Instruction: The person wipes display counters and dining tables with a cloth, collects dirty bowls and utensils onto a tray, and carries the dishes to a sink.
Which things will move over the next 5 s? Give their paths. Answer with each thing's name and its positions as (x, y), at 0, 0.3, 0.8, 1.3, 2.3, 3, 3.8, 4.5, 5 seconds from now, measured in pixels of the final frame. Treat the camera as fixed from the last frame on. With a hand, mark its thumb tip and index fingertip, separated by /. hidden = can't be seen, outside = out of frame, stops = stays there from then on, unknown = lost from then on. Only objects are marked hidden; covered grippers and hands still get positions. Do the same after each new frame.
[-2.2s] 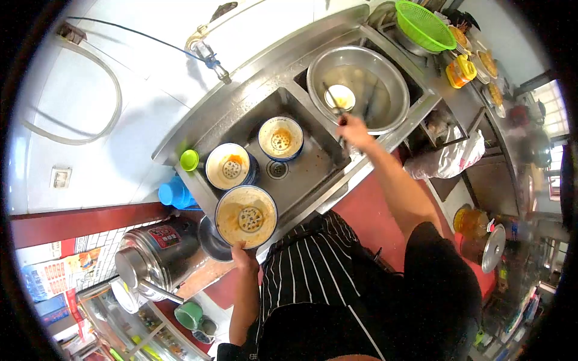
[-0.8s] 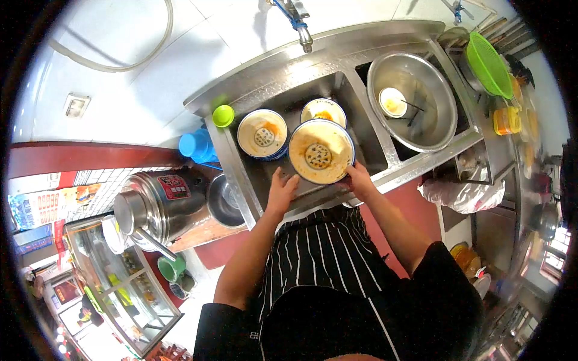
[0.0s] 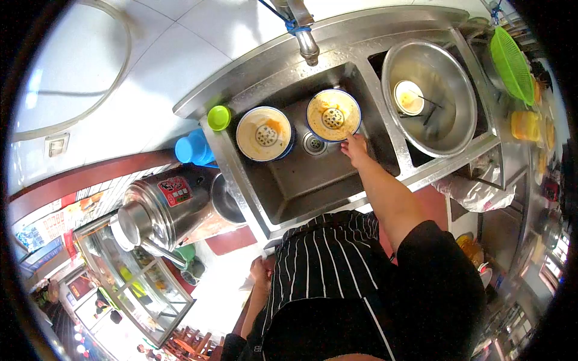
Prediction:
left hand: (259, 255)/(261, 253) (268, 251)/(270, 249) (266, 265)/(269, 261) (285, 295)/(289, 293) (219, 308)/(218, 305) (174, 326)/(174, 324) (130, 332)/(130, 331) stops
right hand: (345, 132)/(349, 133) (349, 125)/(350, 129) (319, 201)/(323, 211) (292, 263)/(305, 264) (198, 335)/(194, 330) (152, 313)/(153, 311) (117, 319)/(117, 319) (118, 319)/(117, 317) (125, 311)/(124, 312)

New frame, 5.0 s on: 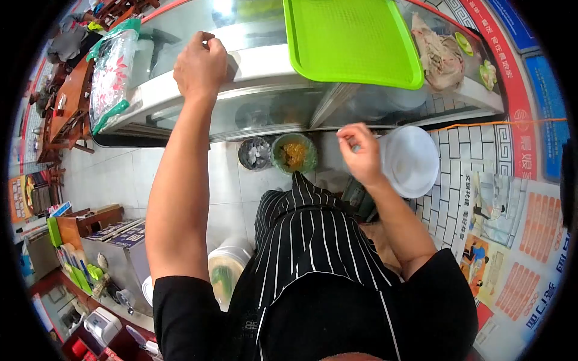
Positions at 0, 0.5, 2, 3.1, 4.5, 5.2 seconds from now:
green plastic tray: (350, 36) (350, 36) (350, 36) (350, 36) (350, 36) (283, 13)
beige wiping cloth: (439, 56) (439, 56) (428, 32) (166, 55) (412, 79) (445, 47)
left hand: (211, 42)/(210, 41) (217, 34)/(215, 31) (212, 31)/(213, 26) (145, 82)/(145, 84) (175, 36)/(166, 32) (221, 21)/(221, 3)
right hand: (341, 138)/(340, 135) (442, 92)/(449, 69) (440, 41)/(437, 29) (163, 61)/(150, 48) (463, 96)/(458, 61) (459, 63)/(465, 55)

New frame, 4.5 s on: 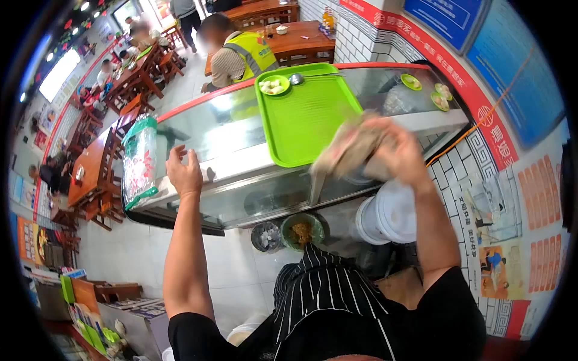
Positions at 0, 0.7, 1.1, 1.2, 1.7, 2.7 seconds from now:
green plastic tray: (305, 113) (262, 119) (231, 129) (230, 134) (235, 129) (227, 124)
beige wiping cloth: (354, 149) (402, 101) (390, 102) (387, 102) (297, 122) (383, 81)
left hand: (193, 148)/(186, 144) (221, 136)/(219, 120) (186, 154)/(180, 143) (183, 159)/(179, 149) (187, 155)/(189, 143) (190, 150)/(192, 139)
right hand: (377, 150)/(365, 127) (399, 112)/(403, 101) (393, 115)/(398, 102) (389, 114)/(394, 101) (312, 138)/(305, 128) (386, 83)/(386, 78)

